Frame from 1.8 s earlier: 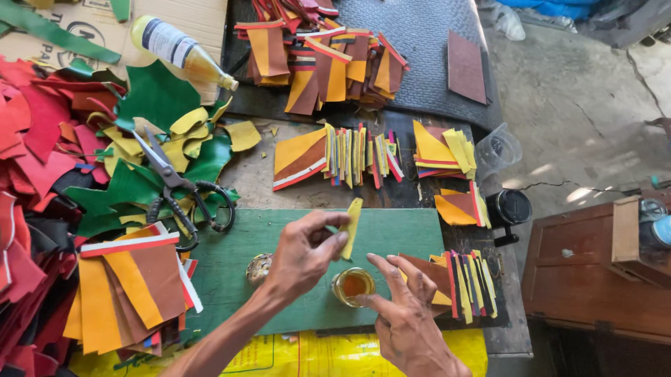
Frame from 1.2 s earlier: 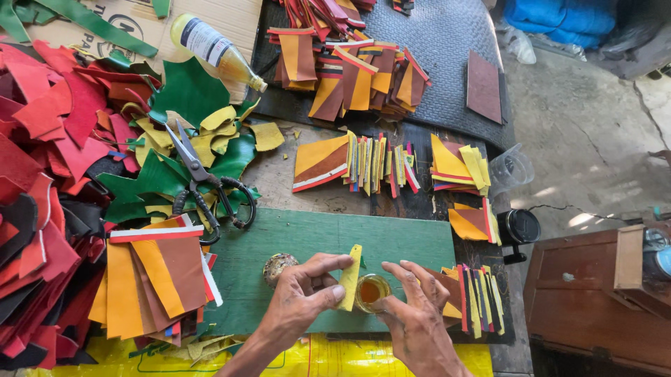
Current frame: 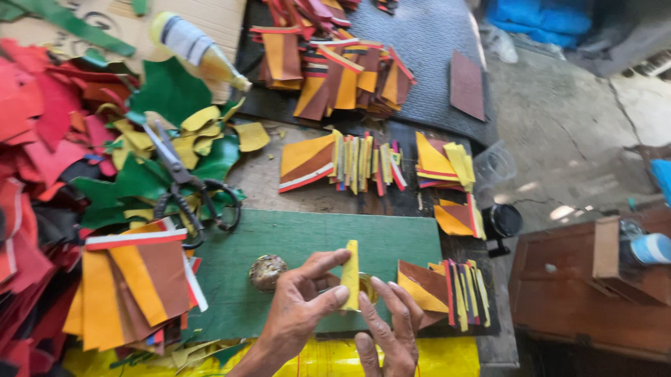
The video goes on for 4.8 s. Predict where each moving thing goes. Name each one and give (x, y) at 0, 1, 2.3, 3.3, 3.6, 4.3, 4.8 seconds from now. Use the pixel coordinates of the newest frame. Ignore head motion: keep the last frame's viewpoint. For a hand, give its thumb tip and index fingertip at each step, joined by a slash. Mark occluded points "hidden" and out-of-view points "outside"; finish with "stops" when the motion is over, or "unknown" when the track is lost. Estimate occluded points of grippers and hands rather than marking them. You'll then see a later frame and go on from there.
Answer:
yellow leather strip: (351, 275) (372, 285) (454, 294) stops
orange and brown leather panel with red and cream trim: (455, 219) (455, 219) (455, 219) (474, 194) (440, 199) (411, 232) (315, 244)
left hand: (347, 294)/(350, 256) (369, 303)/(375, 266) (464, 281)/(453, 269) (469, 195)/(467, 196) (444, 176)/(445, 171) (400, 219)/(394, 189) (331, 259)/(323, 229)
right hand: (360, 332)/(361, 299) (384, 320)/(387, 273) (477, 312)/(506, 280) (492, 225)/(521, 201) (488, 227)/(511, 199) (444, 251)/(471, 225) (391, 314)/(368, 296)

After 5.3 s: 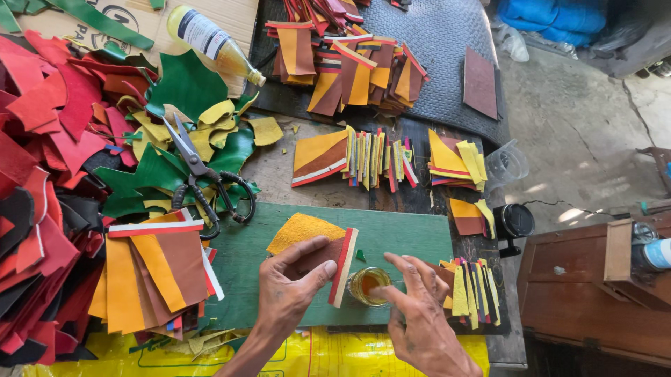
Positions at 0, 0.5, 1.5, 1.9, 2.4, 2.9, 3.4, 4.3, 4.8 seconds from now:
orange and brown leather panel with red and cream trim: (312, 251) (313, 250) (343, 267) (348, 268) (346, 265) (341, 261) (351, 269) (359, 273) (362, 274)
left hand: (334, 265)/(327, 239) (332, 265)/(325, 238) (363, 288)/(358, 253) (366, 292)/(362, 259) (366, 285)/(361, 252) (362, 274)/(354, 242) (363, 279)/(362, 251) (367, 284)/(370, 257) (373, 289)/(373, 258)
right hand: (401, 315)/(371, 291) (406, 314)/(379, 297) (386, 294)/(401, 255) (391, 293)/(402, 251) (387, 305)/(391, 263) (372, 318)/(378, 288) (395, 310)/(388, 267) (406, 319)/(398, 276) (415, 302)/(410, 257)

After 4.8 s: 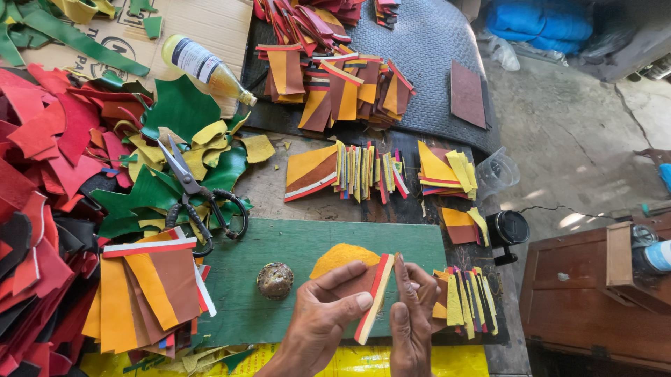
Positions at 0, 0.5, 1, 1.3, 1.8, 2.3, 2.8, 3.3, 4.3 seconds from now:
orange and brown leather panel with red and cream trim: (353, 283) (332, 251) (442, 263) (437, 285) (419, 296) stops
yellow leather strip with green back: (479, 225) (479, 225) (479, 225) (479, 225) (479, 225) (479, 225) (477, 220) (444, 257) (397, 244)
orange and brown leather panel with pink trim: (460, 225) (460, 225) (460, 225) (460, 225) (460, 225) (460, 225) (467, 226) (393, 231) (367, 229)
left hand: (362, 297)/(364, 266) (362, 264)/(347, 236) (425, 256)/(433, 240) (424, 268)/(431, 267) (417, 269)/(415, 259) (454, 235)/(465, 229) (466, 214)/(475, 203) (385, 218)/(390, 205) (397, 252)/(397, 245)
right hand: (403, 307)/(398, 264) (410, 326)/(395, 296) (484, 317)/(541, 290) (474, 326)/(521, 302) (488, 328)/(525, 303) (497, 224)/(521, 207) (489, 224)/(518, 203) (453, 262)/(477, 233) (406, 262)/(441, 231)

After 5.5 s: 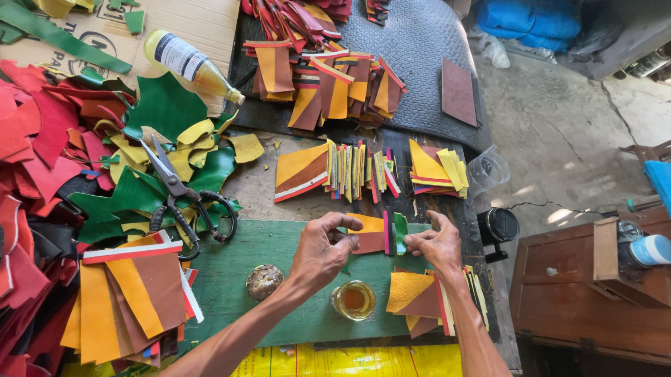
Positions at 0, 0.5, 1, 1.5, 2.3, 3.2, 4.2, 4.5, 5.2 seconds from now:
yellow leather strip with green back: (399, 234) (377, 256) (324, 253) (310, 274) (314, 280) (338, 308) (341, 299) (336, 294) (334, 296)
left hand: (354, 241)/(358, 226) (374, 248)/(380, 231) (328, 240)/(324, 214) (319, 272)/(323, 251) (318, 288)/(322, 254) (345, 315)/(354, 266) (345, 306)/(353, 260) (344, 300)/(349, 255) (339, 307)/(349, 258)
right hand: (406, 238)/(428, 211) (384, 262)/(413, 219) (378, 304)/(363, 281) (388, 317)/(354, 296) (388, 321)/(364, 312) (370, 305)/(369, 269) (367, 325)/(365, 298) (373, 332)/(362, 313) (361, 320)/(363, 302)

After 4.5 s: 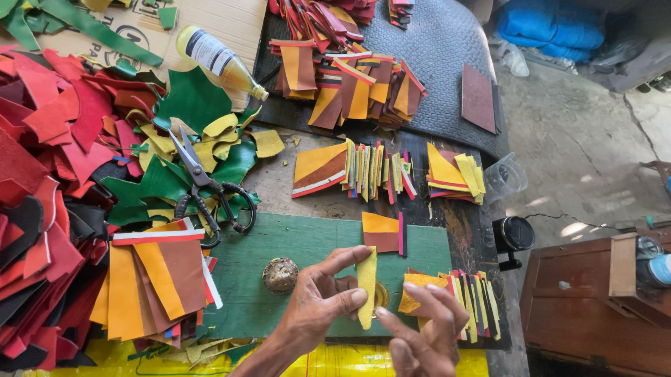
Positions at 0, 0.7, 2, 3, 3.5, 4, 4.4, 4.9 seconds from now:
yellow leather strip with green back: (366, 286) (363, 288) (365, 278) (373, 300) (371, 289) (375, 297) (377, 295) (379, 283)
left hand: (366, 295)/(371, 251) (362, 301)/(370, 255) (366, 292)/(366, 243) (369, 312)/(381, 264) (371, 304)/(375, 254) (375, 313)/(382, 265) (377, 307)/(383, 261) (380, 299)/(385, 251)
right hand: (394, 328)/(383, 309) (377, 318)/(381, 299) (377, 329)/(378, 299) (402, 301)/(395, 263) (390, 312)/(387, 276) (403, 300)/(395, 265) (396, 306)/(393, 264) (398, 312)/(395, 273)

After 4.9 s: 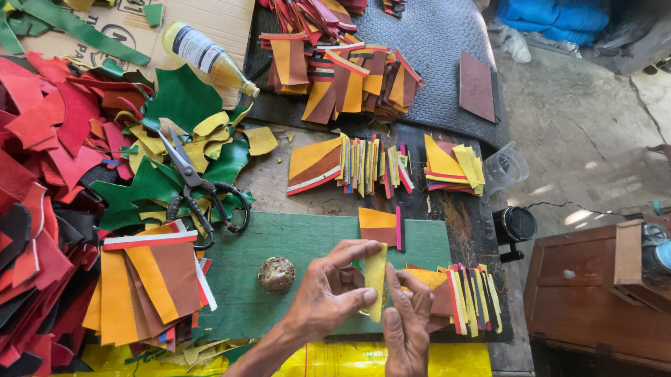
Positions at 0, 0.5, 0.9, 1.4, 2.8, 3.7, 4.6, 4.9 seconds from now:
yellow leather strip with green back: (374, 281) (388, 256) (448, 231) (499, 238) (492, 238) stops
orange and brown leather panel with pink trim: (381, 227) (381, 227) (381, 227) (381, 227) (394, 232) (341, 233) (324, 264) (333, 268)
left hand: (374, 297)/(379, 248) (393, 271)/(393, 222) (455, 245)/(457, 204) (502, 232)/(500, 221) (390, 242)/(390, 221) (328, 240)/(328, 236) (320, 273)/(314, 250) (330, 279)/(330, 259)
right hand: (393, 310)/(390, 270) (401, 310)/(404, 279) (468, 275)/(494, 245) (536, 272)/(570, 251) (508, 245)/(526, 214) (400, 319)/(365, 296) (405, 326)/(377, 314) (405, 303)/(394, 285)

